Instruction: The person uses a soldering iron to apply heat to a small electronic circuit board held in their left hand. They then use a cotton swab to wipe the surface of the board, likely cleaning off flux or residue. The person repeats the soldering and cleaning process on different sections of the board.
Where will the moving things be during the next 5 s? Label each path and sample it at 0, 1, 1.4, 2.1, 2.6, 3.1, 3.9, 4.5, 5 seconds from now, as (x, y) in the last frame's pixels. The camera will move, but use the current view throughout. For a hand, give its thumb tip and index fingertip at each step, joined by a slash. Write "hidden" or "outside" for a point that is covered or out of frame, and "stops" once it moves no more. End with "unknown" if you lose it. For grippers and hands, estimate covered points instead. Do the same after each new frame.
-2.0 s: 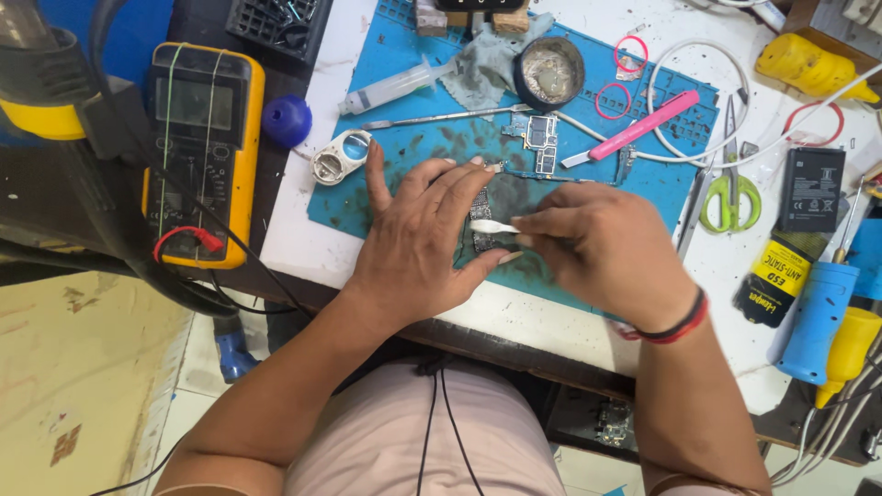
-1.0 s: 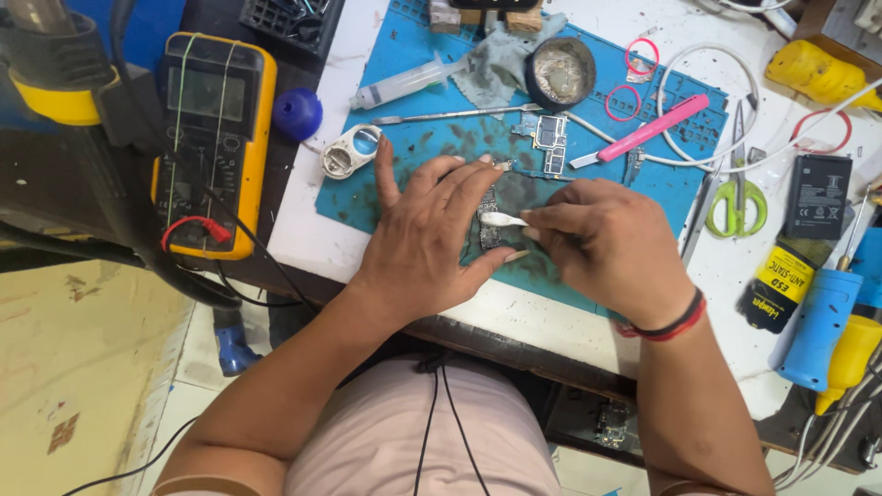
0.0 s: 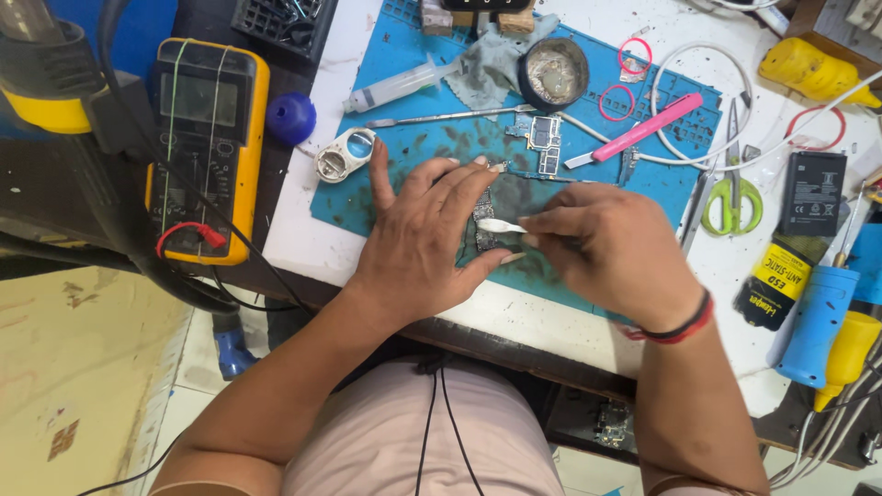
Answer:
white-headed toothbrush: (506, 226) (500, 223) (484, 227) (488, 35) (512, 103) (506, 221) (504, 235) (500, 233) (491, 232)
right hand: (542, 244)/(524, 225) (527, 244)/(515, 226) (520, 246)/(508, 228) (500, 56)/(505, 32) (496, 124)/(510, 90) (528, 228)/(533, 215) (527, 240)/(533, 230) (521, 240)/(532, 231) (521, 244)/(531, 234)

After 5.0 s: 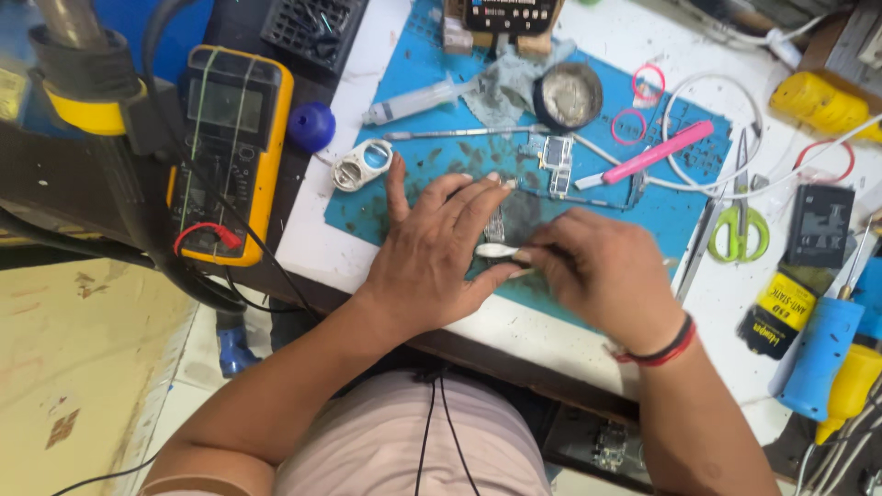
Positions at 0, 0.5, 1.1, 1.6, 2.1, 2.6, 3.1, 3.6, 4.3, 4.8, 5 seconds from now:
white-headed toothbrush: (503, 251) (518, 259) (521, 255) (519, 247) (516, 255) (508, 253) (512, 262) (499, 250) (504, 250) (501, 254) (512, 261)

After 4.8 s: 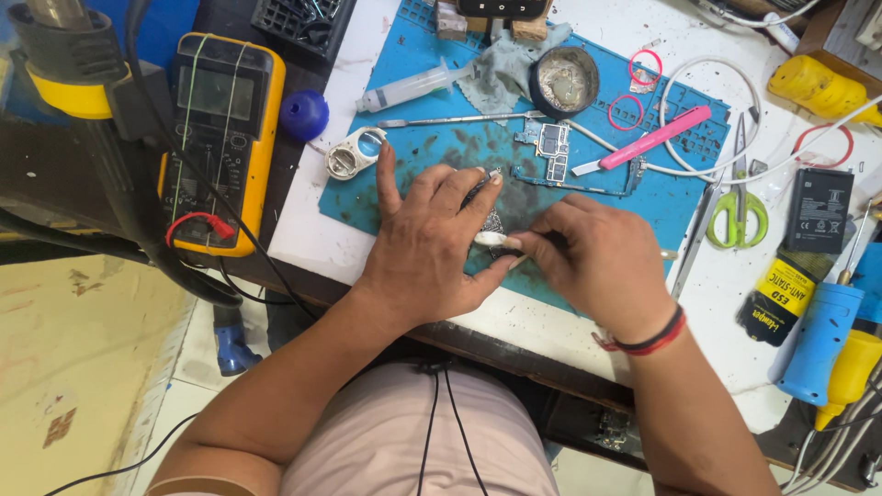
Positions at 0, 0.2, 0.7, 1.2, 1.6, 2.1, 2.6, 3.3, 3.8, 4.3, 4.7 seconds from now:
white-headed toothbrush: (498, 240) (509, 247) (507, 233) (512, 241) (513, 248) (498, 231) (510, 241) (532, 193) (504, 82) (576, 46) (543, 211)
left hand: (510, 266)/(493, 184) (511, 266)/(493, 184) (510, 268)/(494, 185) (511, 266)/(494, 183) (513, 267)/(495, 184) (511, 269)/(496, 183) (512, 266)/(495, 183) (514, 266)/(493, 171) (511, 266)/(488, 165) stops
right hand: (514, 242)/(537, 240) (522, 249)/(553, 246) (522, 237)/(547, 235) (527, 246)/(559, 245) (526, 249)/(555, 247) (513, 239)/(539, 237) (522, 245)/(553, 245) (551, 195)/(566, 199) (526, 81)/(505, 32) (574, 58)/(574, 15) (555, 225)/(565, 216)

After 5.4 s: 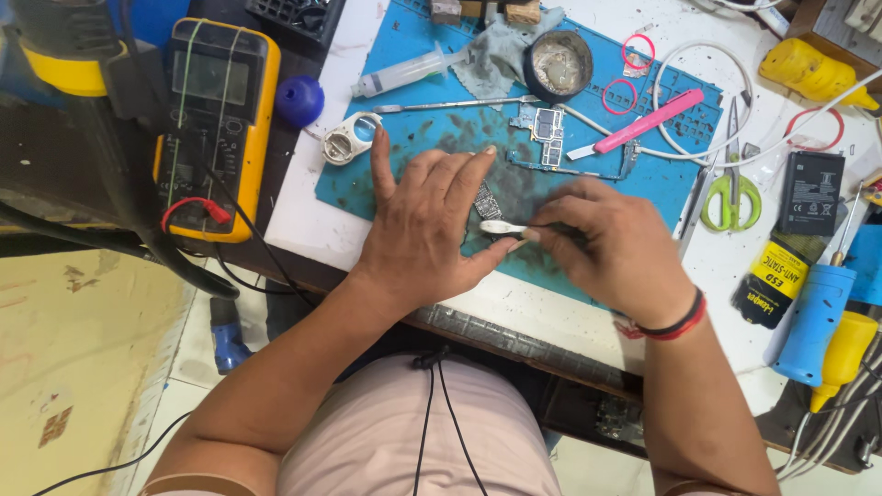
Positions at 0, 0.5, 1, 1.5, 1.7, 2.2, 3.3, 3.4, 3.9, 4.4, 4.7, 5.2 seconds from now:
white-headed toothbrush: (510, 227) (520, 226) (503, 217) (514, 219) (514, 218) (507, 211) (520, 226) (520, 225) (523, 218) (503, 209) (507, 217) (666, 132)
small narrow circuit board: (487, 204) (487, 204) (485, 200) (485, 202) (485, 200) (485, 197) (486, 206) (487, 207) (487, 206) (495, 223) (489, 205) (490, 212)
right hand: (535, 240)/(541, 226) (537, 238)/(548, 227) (529, 234)/(539, 223) (530, 228)/(545, 221) (534, 232)/(546, 226) (523, 223)/(539, 218) (538, 237)/(553, 231) (535, 232)/(551, 225) (543, 234)/(557, 230) (519, 222)/(531, 217) (521, 228)/(535, 222) (675, 150)/(679, 146)

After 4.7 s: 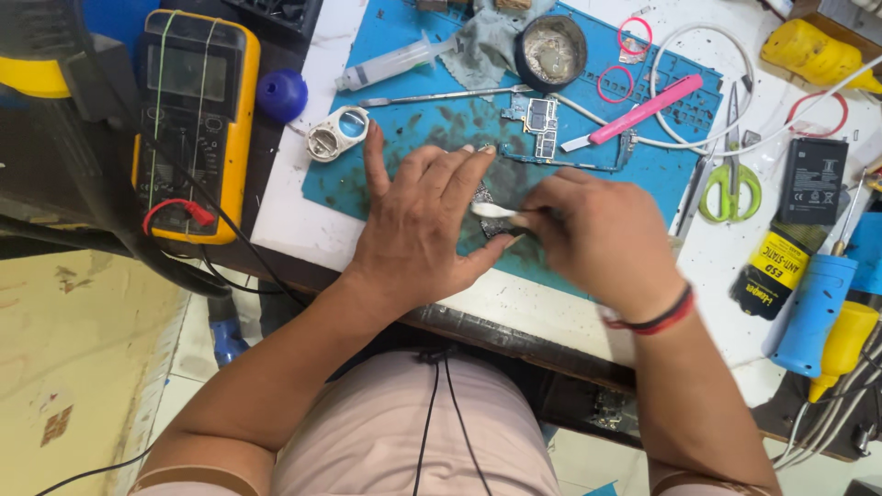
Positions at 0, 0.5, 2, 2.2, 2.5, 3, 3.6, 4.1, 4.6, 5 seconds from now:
white-headed toothbrush: (500, 211) (661, 120) (738, 109) stops
dark corded soldering iron: hidden hidden hidden (387, 147) (618, 234) (719, 261) (649, 358) (582, 279) stops
left hand: (503, 246)/(484, 149) (507, 245)/(480, 144) (367, 62)/outside (464, 220)/(405, 134) (601, 405)/(639, 348) (504, 294)/(484, 258) (489, 227)/(491, 146) (525, 87)/outside (523, 84)/outside (515, 86)/outside
right hand: (515, 222)/(529, 216) (671, 141)/(675, 136) (577, 160)/(595, 146) (540, 209)/(575, 177) (604, 197)/(621, 189) (663, 214)/(662, 206) (600, 300)/(600, 286) (551, 255)/(571, 238) stops

